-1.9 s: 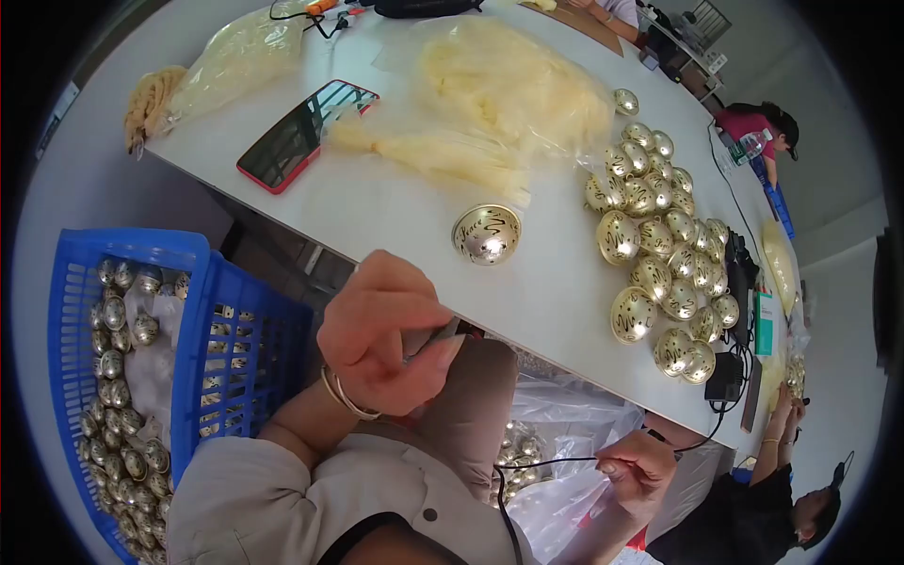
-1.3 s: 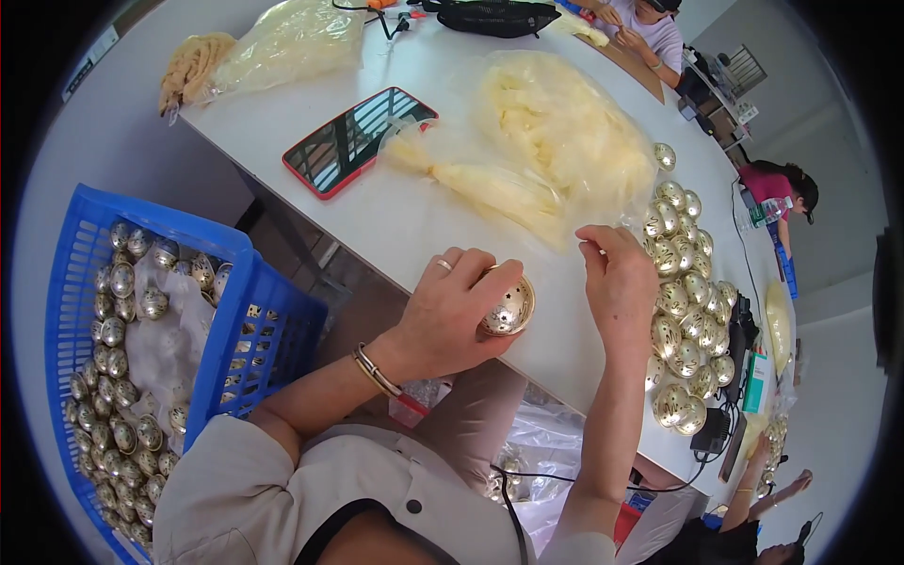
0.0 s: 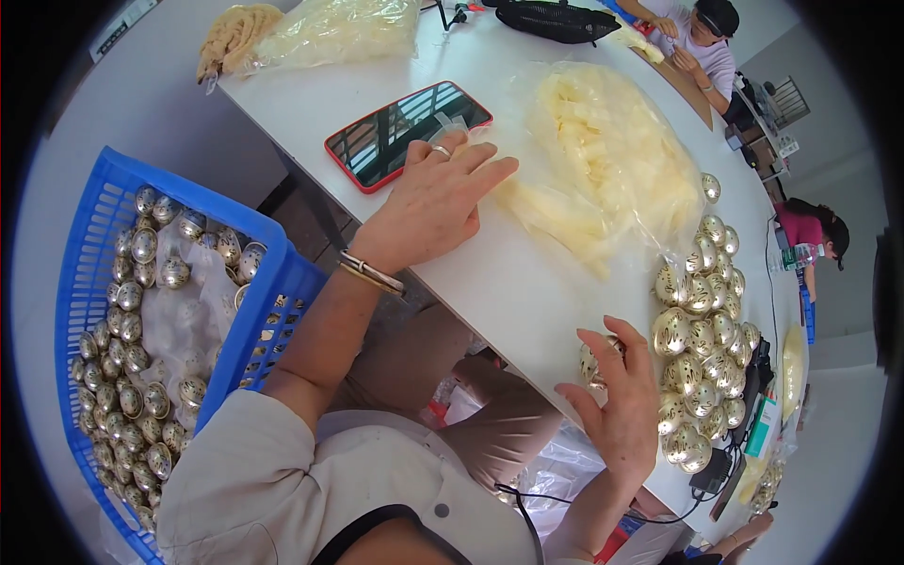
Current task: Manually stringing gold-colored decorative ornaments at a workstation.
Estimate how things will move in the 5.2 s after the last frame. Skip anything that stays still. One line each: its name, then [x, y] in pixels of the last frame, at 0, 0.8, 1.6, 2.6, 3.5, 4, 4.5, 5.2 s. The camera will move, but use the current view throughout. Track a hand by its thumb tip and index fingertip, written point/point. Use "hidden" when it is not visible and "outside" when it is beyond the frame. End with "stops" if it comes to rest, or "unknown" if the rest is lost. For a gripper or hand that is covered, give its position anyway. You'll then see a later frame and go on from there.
gold openwork ball ornament: [600, 363] [632, 286] stops
tied bundle of pale yellow ribbons: [530, 205] [550, 257] [523, 217] [506, 179] stops
sheer pale ribbon strip: hidden hidden hidden [602, 421] [544, 380] [538, 364] stops
left hand: [473, 201]/[498, 181] [529, 278]/[567, 256] [510, 238]/[546, 222] [604, 454]/[639, 412] [545, 374]/[564, 372] [539, 353]/[534, 361] [540, 363]/[521, 370] [528, 366]/[521, 368]
right hand: [588, 372]/[594, 329] [638, 292]/[638, 266] [592, 308]/[600, 297] [605, 433]/[625, 403] [512, 398]/[567, 369] [533, 385]/[557, 374] [540, 390]/[551, 381] [505, 410]/[553, 373]

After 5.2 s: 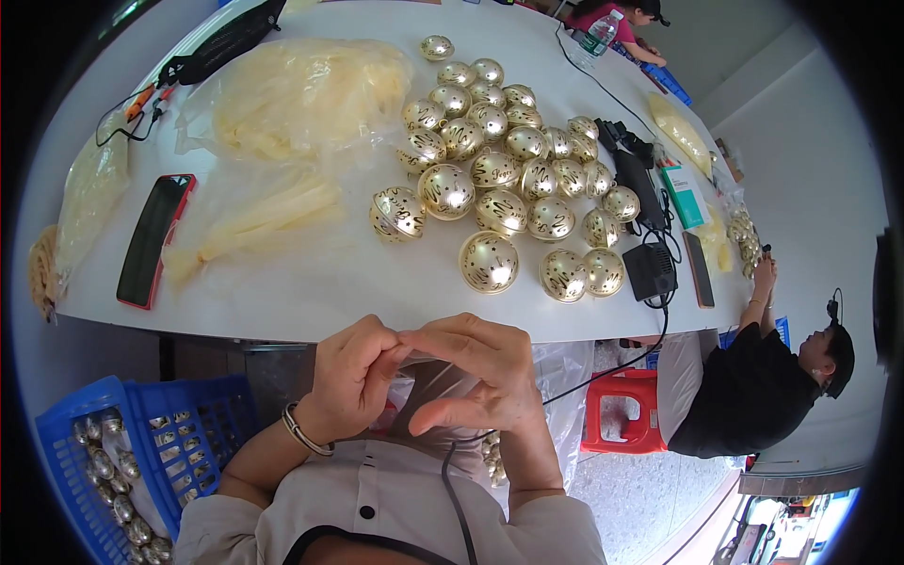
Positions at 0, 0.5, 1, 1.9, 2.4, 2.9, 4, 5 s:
gold openwork ball ornament: [397, 215] [397, 215] [397, 215] [372, 284] [372, 309] [370, 314] [373, 303] hidden
sheer pale ribbon strip: [401, 338] [406, 346] [437, 344] [441, 339] [434, 304] [429, 300] [442, 289] [450, 220]
left hand: [402, 345]/[400, 351] [403, 338]/[391, 348] [431, 339]/[420, 338] [416, 300]/[400, 255] [420, 340]/[390, 268] [436, 351]/[395, 276] [442, 336]/[408, 272] [438, 231]/[452, 228]
right hand: [407, 397]/[413, 337] [414, 360]/[412, 333] [448, 346]/[450, 328] [439, 320]/[443, 316] [438, 305]/[443, 303] [434, 308]/[436, 302] [460, 276]/[458, 267] [454, 200]/[457, 180]

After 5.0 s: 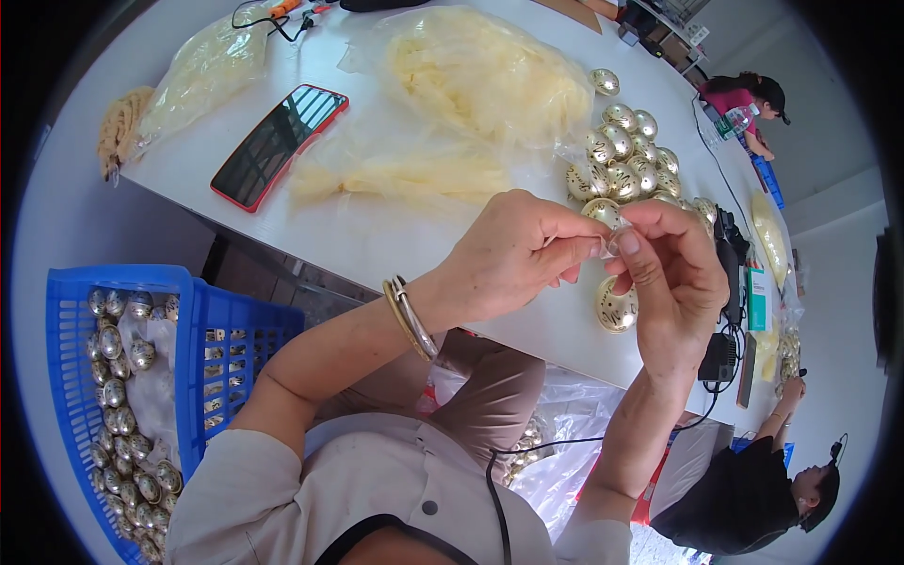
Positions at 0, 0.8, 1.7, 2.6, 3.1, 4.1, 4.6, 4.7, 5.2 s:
gold openwork ball ornament: hidden hidden [535, 184] [498, 258] [496, 286] [515, 285] [508, 290] [510, 291] [509, 284]
sheer pale ribbon strip: [607, 246] hidden [585, 199] [522, 241] [527, 248] [536, 262] [530, 266] [532, 262] [536, 257]
left hand: [591, 251]/[597, 252] [580, 274]/[605, 198] [529, 255]/[559, 230] [508, 243]/[507, 239] [526, 262]/[520, 268] [526, 264]/[531, 260] [525, 274]/[529, 264] [526, 274]/[526, 266] [538, 243]/[523, 244]
right hand: [624, 233]/[633, 217] [568, 270]/[572, 249] [602, 185]/[600, 178] [545, 230]/[541, 231] [551, 253]/[545, 249] [545, 271]/[549, 260] [547, 276]/[547, 256] [542, 270]/[546, 248] [527, 271]/[536, 259]

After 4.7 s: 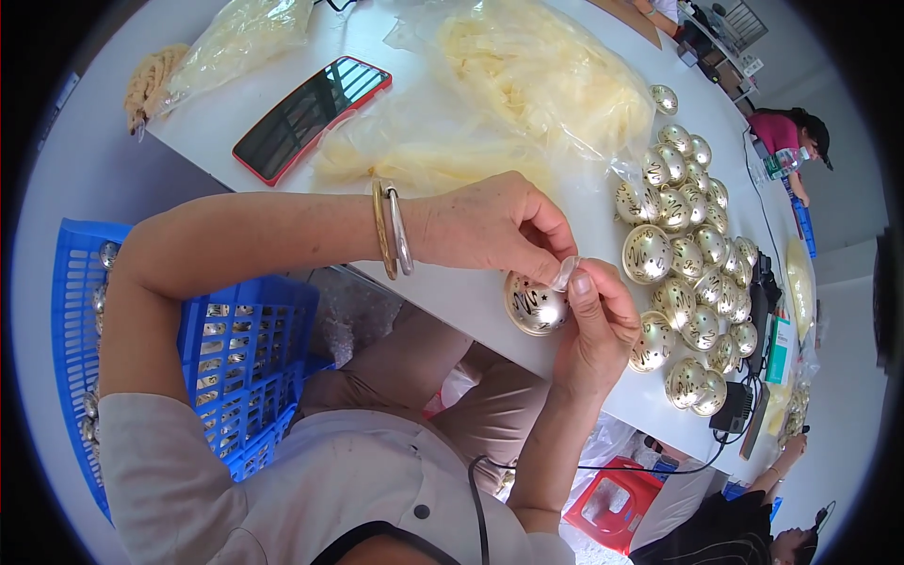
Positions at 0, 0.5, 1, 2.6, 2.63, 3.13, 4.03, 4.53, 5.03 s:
gold openwork ball ornament: [538, 301] [539, 293] [557, 332] [559, 483] [559, 486] hidden hidden hidden hidden
tied bundle of pale yellow ribbons: [424, 161] [424, 161] [424, 161] [424, 161] [424, 161] [424, 161] [454, 181] [482, 171] [476, 165]
sheer pale ribbon strip: hidden hidden hidden hidden hidden hidden hidden [571, 245] [658, 348]
left hand: [557, 284]/[558, 275] [575, 254]/[559, 252] [579, 265]/[557, 270] [517, 310]/[500, 288] [514, 306]/[498, 285] [481, 239]/[491, 227] [455, 181]/[492, 168] [441, 156]/[446, 151] [452, 132]/[463, 121]
right hand: [574, 283]/[581, 260] [558, 280]/[570, 269] [579, 284]/[578, 275] [553, 492]/[551, 490] [552, 495]/[552, 494] [602, 490]/[600, 493] [562, 245]/[566, 231] [584, 257]/[586, 248] [690, 368]/[689, 356]

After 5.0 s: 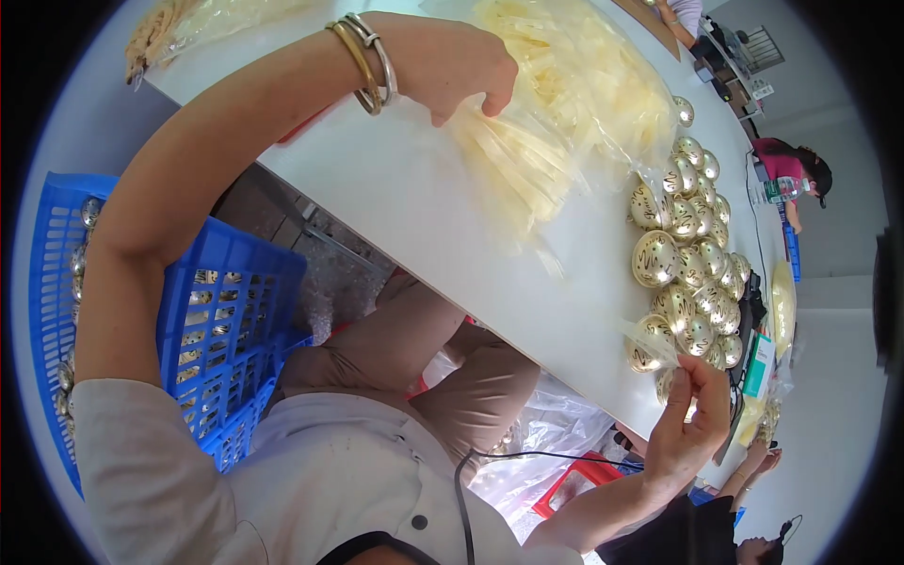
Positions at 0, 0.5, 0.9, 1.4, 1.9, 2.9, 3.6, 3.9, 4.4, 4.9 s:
gold openwork ball ornament: [655, 260] [655, 260] [655, 260] [655, 260] [655, 260] [655, 260] [595, 294] [588, 313] [592, 320] [594, 327]
tied bundle of pale yellow ribbons: [494, 144] [457, 111] stops
sheer pale ribbon strip: [651, 343] [657, 299] [651, 280] [667, 289] [661, 311] [662, 304] [619, 312] [621, 324] [611, 325] [612, 325]
left hand: [472, 108]/[485, 99] [648, 307]/[640, 290] [660, 261]/[643, 268] [650, 255]/[623, 244] [660, 294]/[635, 301] [650, 291]/[642, 281] [582, 298]/[620, 284] [561, 321]/[607, 308] [559, 326]/[607, 312] [552, 344]/[600, 320]
right hand: [680, 365]/[681, 354] [682, 310]/[697, 296] [679, 294]/[677, 276] [676, 317]/[668, 316] [639, 313]/[664, 297] [673, 317]/[683, 313] [624, 325]/[636, 320] [615, 331]/[628, 328] [611, 333]/[623, 329] [608, 335]/[625, 324]

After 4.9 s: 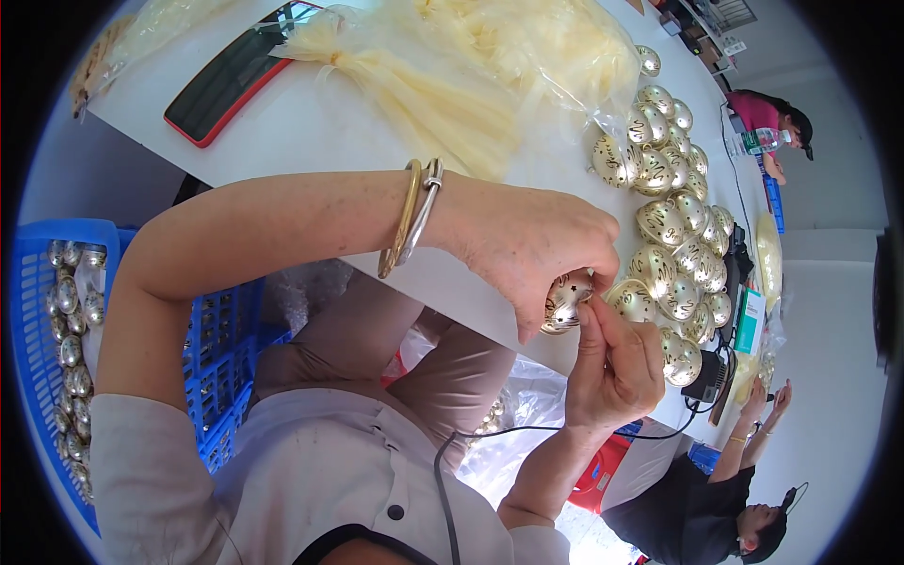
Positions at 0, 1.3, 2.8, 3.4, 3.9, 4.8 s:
gold openwork ball ornament: [566, 301] [562, 309] [543, 270] [543, 270] [543, 270] [522, 275]
sheer pale ribbon strip: [588, 297] [611, 279] [680, 255] [693, 251] [655, 255] [583, 263]
left hand: [523, 322]/[574, 292] [615, 257]/[611, 252] [662, 287]/[650, 281] [675, 291]/[667, 284] [568, 227]/[566, 230] [553, 283]/[563, 269]
right hand: [584, 308]/[601, 295] [593, 305]/[625, 281] [708, 245]/[712, 228] [733, 246]/[729, 221] [723, 206]/[721, 179] [593, 267]/[601, 254]

